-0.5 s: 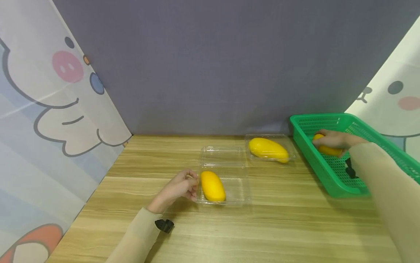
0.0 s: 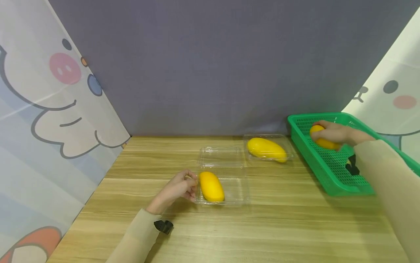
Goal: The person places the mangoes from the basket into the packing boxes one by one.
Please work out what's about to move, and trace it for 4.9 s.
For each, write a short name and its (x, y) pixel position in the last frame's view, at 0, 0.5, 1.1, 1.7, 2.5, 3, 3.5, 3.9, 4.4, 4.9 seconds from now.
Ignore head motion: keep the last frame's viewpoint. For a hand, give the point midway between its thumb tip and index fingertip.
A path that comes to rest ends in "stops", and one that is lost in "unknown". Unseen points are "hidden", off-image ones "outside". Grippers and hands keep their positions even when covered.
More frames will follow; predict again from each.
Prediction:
yellow mango: (325, 137) (319, 135) (307, 141) (296, 154) (281, 165) (269, 167) (259, 168) (252, 170) (247, 174) (241, 174)
right hand: (317, 131) (311, 128) (299, 134) (288, 146) (271, 156) (260, 160) (249, 162) (242, 164) (237, 167) (231, 168)

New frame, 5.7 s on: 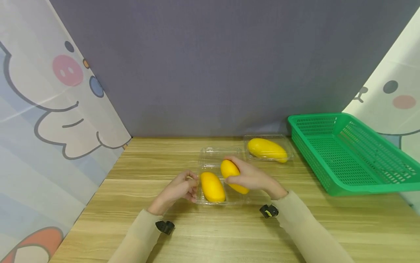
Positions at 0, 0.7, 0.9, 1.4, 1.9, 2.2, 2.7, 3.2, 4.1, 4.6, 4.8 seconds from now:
right hand: (224, 171) (220, 178) (220, 179) (221, 178) (222, 179) (223, 177) (221, 169) (227, 163) (233, 163) (236, 161) (236, 160)

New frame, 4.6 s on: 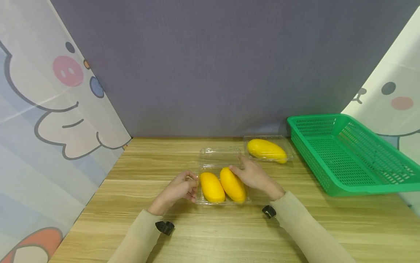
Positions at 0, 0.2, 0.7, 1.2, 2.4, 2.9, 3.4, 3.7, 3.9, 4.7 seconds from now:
right hand: (235, 162) (236, 161) (238, 156) (241, 151) (250, 150) (246, 160) (246, 168) (245, 170) stops

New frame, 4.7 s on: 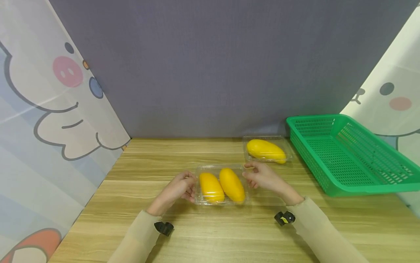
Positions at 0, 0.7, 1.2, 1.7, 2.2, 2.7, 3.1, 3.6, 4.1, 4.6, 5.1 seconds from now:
right hand: (244, 173) (246, 181) (247, 184) (247, 185) (246, 186) (246, 185) (246, 186) (246, 185) (246, 184) (246, 181) (246, 180)

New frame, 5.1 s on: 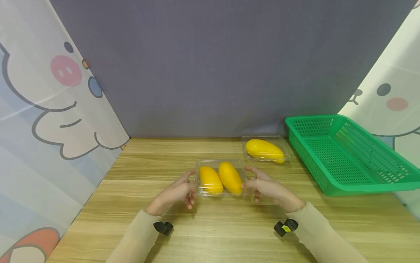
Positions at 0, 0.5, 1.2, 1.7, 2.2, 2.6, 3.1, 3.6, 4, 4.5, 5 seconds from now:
yellow mango: (230, 178) (230, 178) (231, 179) (231, 178) (230, 179) (230, 178) (230, 177) (229, 172) (228, 169) (225, 163) (224, 158)
clear plastic clamshell box: (220, 178) (220, 178) (221, 179) (221, 178) (221, 178) (221, 178) (220, 176) (220, 172) (219, 168) (216, 163) (215, 158)
yellow mango: (211, 180) (210, 180) (211, 180) (210, 180) (211, 180) (211, 180) (211, 178) (210, 174) (209, 170) (208, 165) (207, 160)
left hand: (196, 183) (195, 182) (195, 183) (195, 183) (195, 183) (195, 182) (194, 181) (193, 176) (192, 173) (191, 167) (191, 161)
right hand: (245, 180) (245, 180) (245, 179) (245, 180) (246, 180) (245, 180) (245, 179) (243, 175) (242, 171) (239, 167) (237, 162)

